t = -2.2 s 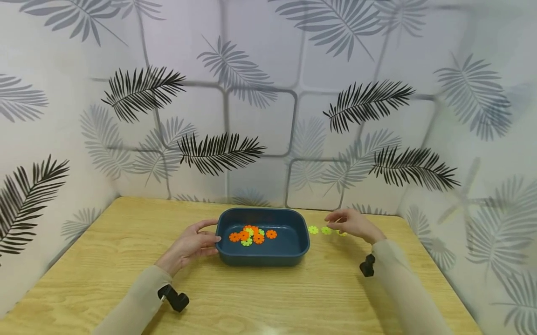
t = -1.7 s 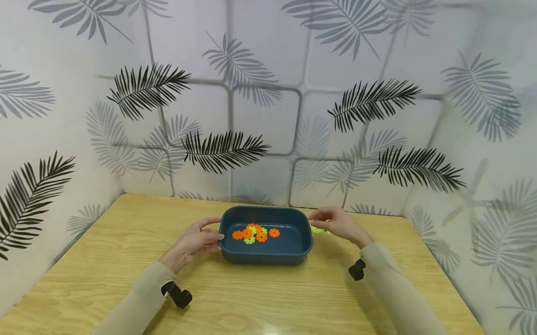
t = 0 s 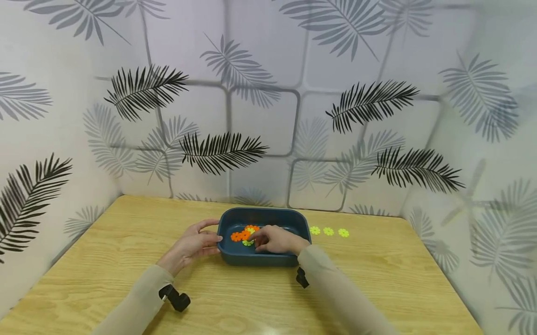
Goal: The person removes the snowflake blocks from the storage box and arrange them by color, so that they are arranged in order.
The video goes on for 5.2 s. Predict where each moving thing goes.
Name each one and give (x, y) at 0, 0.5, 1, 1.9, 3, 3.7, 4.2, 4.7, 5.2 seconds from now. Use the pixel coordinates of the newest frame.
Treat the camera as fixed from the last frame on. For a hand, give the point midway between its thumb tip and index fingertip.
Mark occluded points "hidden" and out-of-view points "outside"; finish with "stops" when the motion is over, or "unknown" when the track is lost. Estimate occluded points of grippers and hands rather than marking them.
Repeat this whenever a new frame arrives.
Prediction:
yellow-green snowflake block: (248, 242) (253, 248) (255, 248) (255, 246) (263, 239) (274, 232) (288, 227) (303, 225) (313, 224)
right hand: (255, 240) (258, 243) (255, 242) (256, 242) (264, 234) (273, 229) (287, 224) (301, 221) (310, 219)

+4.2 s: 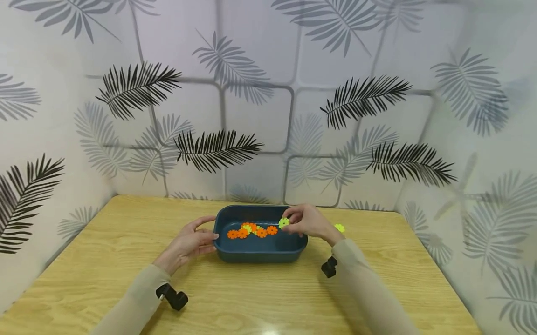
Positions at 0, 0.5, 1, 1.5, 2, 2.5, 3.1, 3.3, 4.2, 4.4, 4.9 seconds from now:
yellow-green snowflake block: (284, 223) (299, 221) (309, 220) (320, 220) (331, 220) (343, 223) (353, 227) stops
right hand: (283, 221) (297, 218) (306, 215) (317, 216) (326, 216) (337, 218) (346, 223) stops

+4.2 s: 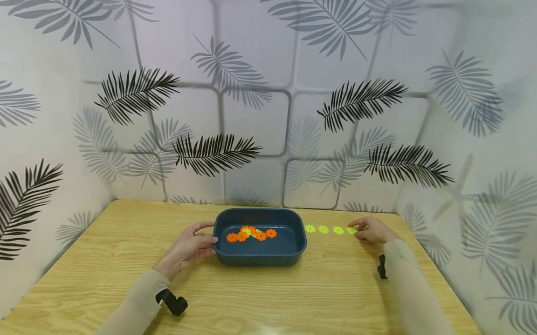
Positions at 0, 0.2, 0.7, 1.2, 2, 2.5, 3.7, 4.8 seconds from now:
yellow-green snowflake block: (247, 232) (247, 232) (247, 232) (247, 232) (247, 232) (247, 232) (247, 232) (251, 243)
right hand: (345, 225) (346, 225) (345, 225) (338, 223) (308, 216) (288, 217) (258, 227) (254, 237)

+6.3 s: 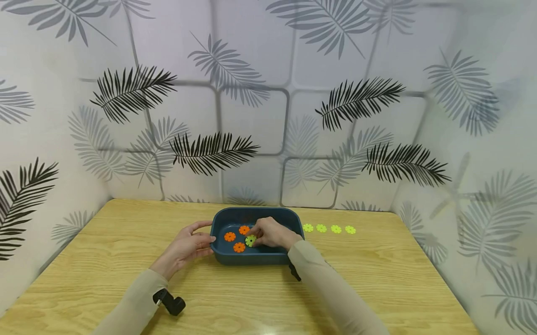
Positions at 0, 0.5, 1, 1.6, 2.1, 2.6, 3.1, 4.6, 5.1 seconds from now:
yellow-green snowflake block: (250, 241) (250, 235) (255, 229) (264, 226) (271, 222) (285, 218) (303, 217) (344, 218) (358, 222)
right hand: (252, 235) (252, 228) (256, 221) (264, 220) (272, 218) (283, 215) (300, 214) (336, 214) (350, 217)

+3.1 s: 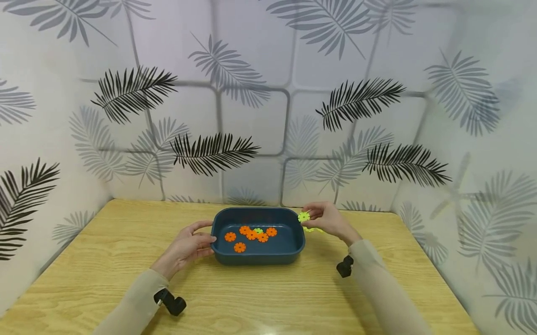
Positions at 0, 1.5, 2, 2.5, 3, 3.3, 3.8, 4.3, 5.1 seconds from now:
yellow-green snowflake block: (304, 217) (344, 218) (359, 223) (362, 227) stops
right hand: (300, 214) (337, 214) (350, 218) (355, 224) (357, 226) (357, 225) (356, 225) (357, 224) (340, 216)

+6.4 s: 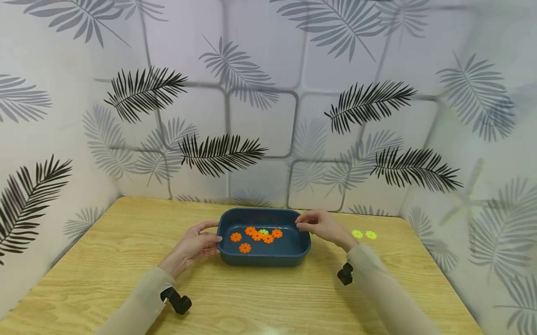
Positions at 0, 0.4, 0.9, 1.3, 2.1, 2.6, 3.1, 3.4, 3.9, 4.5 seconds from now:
right hand: (296, 220) (281, 220) (267, 228) (266, 228) (263, 234) (264, 235) (263, 235) (262, 235) (263, 231) (269, 227)

